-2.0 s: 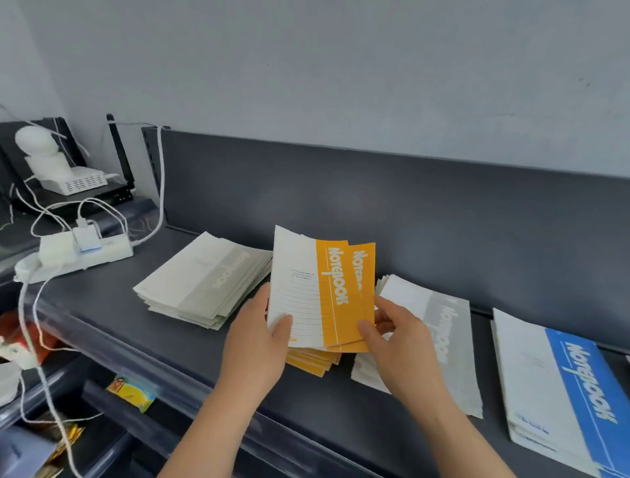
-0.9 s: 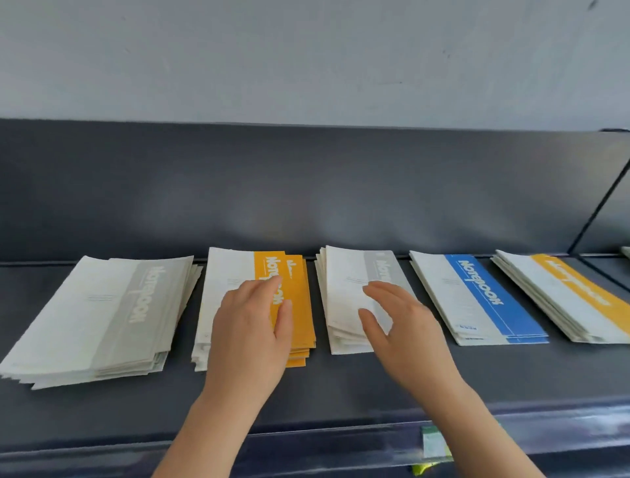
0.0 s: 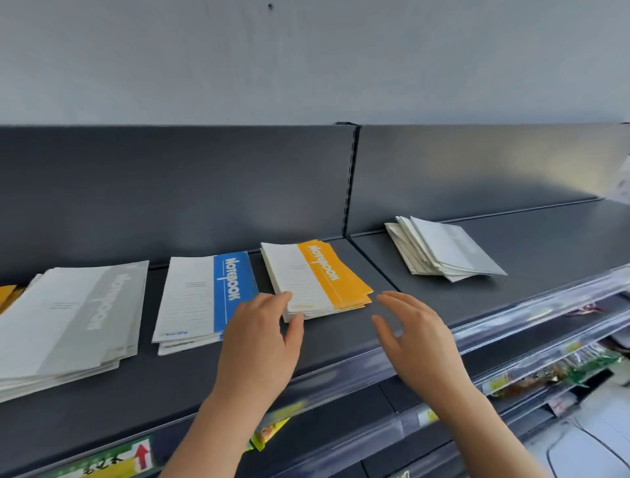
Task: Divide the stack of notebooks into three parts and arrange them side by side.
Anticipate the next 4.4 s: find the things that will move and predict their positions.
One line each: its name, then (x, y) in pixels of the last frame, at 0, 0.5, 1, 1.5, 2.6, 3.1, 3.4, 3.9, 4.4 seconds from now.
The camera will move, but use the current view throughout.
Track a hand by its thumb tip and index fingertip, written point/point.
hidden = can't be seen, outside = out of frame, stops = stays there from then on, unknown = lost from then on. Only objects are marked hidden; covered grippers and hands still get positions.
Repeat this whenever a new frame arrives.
gray and white notebooks: (455, 246) (455, 246) (455, 246) (428, 245) (421, 234) (368, 249) (269, 272) (30, 329) outside
left hand: (302, 305)/(294, 281) (372, 254)/(366, 241) (431, 243)/(426, 249) (411, 247)/(406, 243) (413, 244)/(416, 227) (351, 262)/(347, 246) (239, 295)/(240, 270) outside outside
right hand: (376, 319)/(377, 297) (437, 272)/(437, 261) (472, 254)/(475, 267) (473, 257)/(475, 269) (466, 250)/(458, 248) (399, 255)/(395, 239) (308, 276)/(304, 258) (106, 318)/(121, 288) outside

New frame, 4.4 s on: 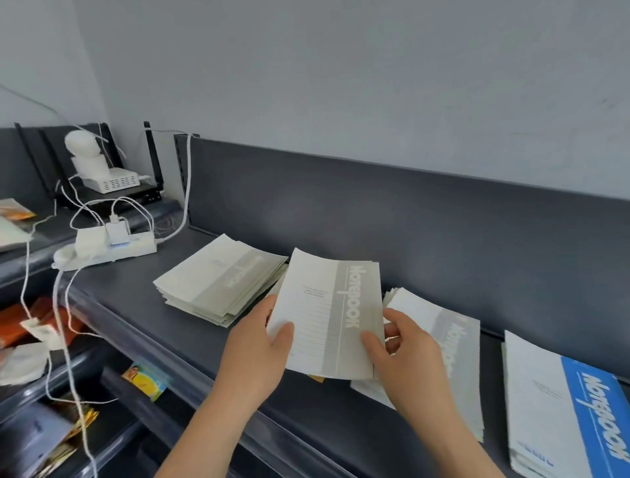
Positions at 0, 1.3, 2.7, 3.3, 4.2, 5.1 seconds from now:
gray and white notebooks: (328, 315) (219, 275) stops
left hand: (290, 316)/(300, 295) (209, 265)/(216, 255) outside outside outside outside
right hand: (367, 331)/(373, 308) (251, 280)/(266, 270) outside unknown

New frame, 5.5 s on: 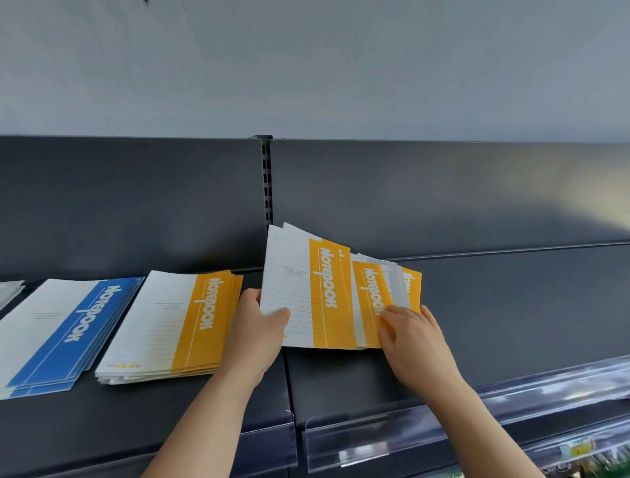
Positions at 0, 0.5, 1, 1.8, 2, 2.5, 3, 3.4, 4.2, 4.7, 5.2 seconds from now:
yellow and white notebooks: (310, 291) (314, 301) (201, 294) outside outside outside outside outside stops
left hand: (284, 305)/(276, 294) (288, 316)/(278, 294) (157, 316)/(148, 291) outside outside outside outside outside (66, 353)/(88, 319) (219, 306)/(230, 283) (313, 288)/(312, 276)
right hand: (382, 318)/(377, 316) (375, 318)/(367, 307) (240, 312)/(263, 277) outside outside outside outside outside (168, 373)/(197, 346) (295, 334)/(307, 316) (372, 316)/(375, 332)

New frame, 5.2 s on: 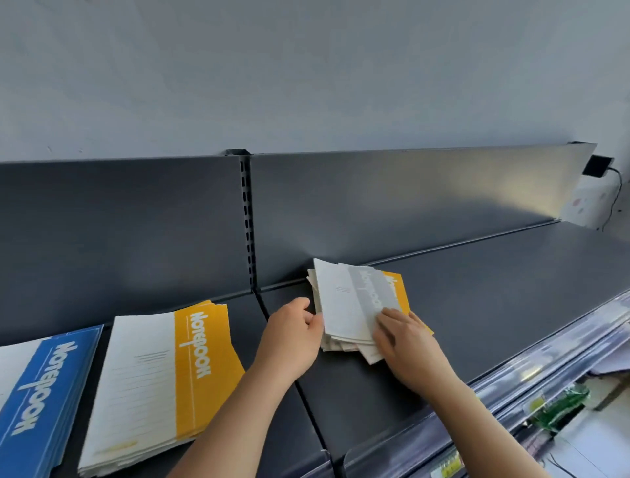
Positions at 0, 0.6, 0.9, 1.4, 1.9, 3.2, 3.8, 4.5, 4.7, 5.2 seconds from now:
gray and white notebooks: (356, 301) (331, 310) (319, 304) (181, 337) outside hidden hidden hidden hidden hidden
left hand: (319, 309)/(311, 295) (315, 321)/(306, 309) (303, 319)/(292, 301) (137, 370)/(136, 338) outside unknown
right hand: (378, 327)/(380, 342) (380, 325)/(370, 326) (367, 320)/(361, 302) (240, 352)/(233, 326) outside unknown

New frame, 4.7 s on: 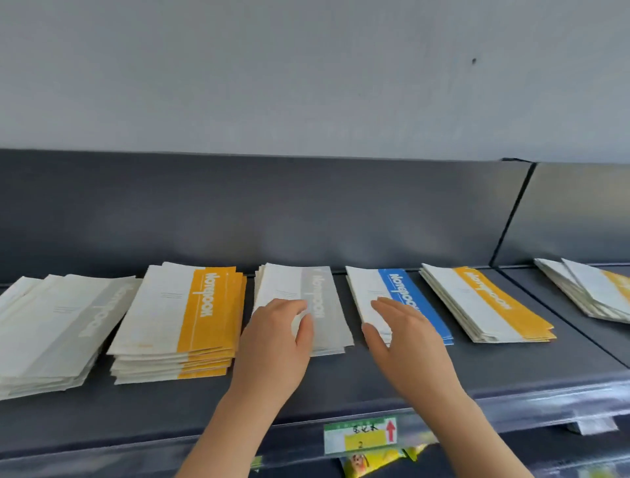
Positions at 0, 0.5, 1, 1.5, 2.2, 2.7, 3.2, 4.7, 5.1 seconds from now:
yellow and white notebooks: (605, 285) (605, 285) (605, 285) (605, 285) (569, 303) (565, 301) (570, 300) (555, 278) (492, 296)
left hand: (310, 307)/(309, 288) (462, 311)/(450, 298) (545, 290)/(536, 282) (596, 286)/(579, 280) (580, 302)/(562, 295) (572, 305)/(557, 295) (571, 307)/(555, 296) (533, 293)/(515, 276) (465, 298)/(461, 286)
right hand: (365, 320)/(369, 295) (534, 329)/(529, 313) (619, 317)/(617, 305) outside outside outside outside (602, 292)/(612, 278) (530, 305)/(519, 289)

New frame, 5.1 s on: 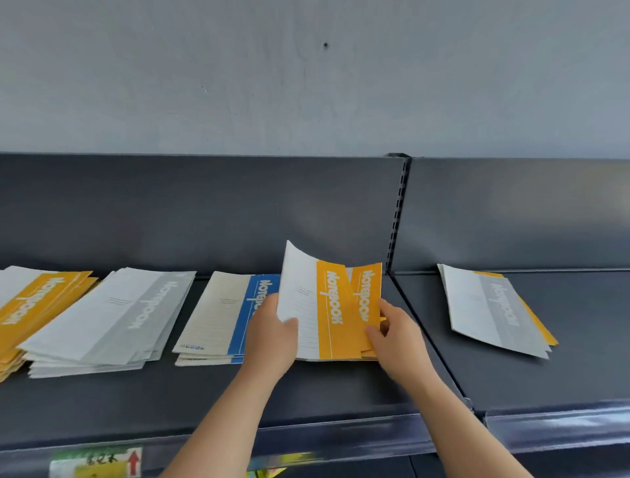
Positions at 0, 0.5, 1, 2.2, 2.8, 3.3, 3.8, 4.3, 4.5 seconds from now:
gray and white notebooks: (490, 309) (490, 309) (490, 309) (425, 315) (428, 306) (370, 276) (220, 310) (78, 321) (34, 317)
left hand: (290, 310)/(292, 295) (305, 317)/(303, 303) (327, 295)/(321, 274) (422, 304)/(415, 298) (447, 302)/(444, 292) (384, 281)/(383, 270) (135, 362)/(152, 328) outside outside
right hand: (368, 318)/(364, 299) (376, 314)/(372, 305) (397, 317)/(403, 297) (534, 334)/(531, 347) (521, 325)/(520, 328) (450, 298)/(450, 283) (238, 332)/(236, 306) (32, 352)/(53, 316) outside/(2, 306)

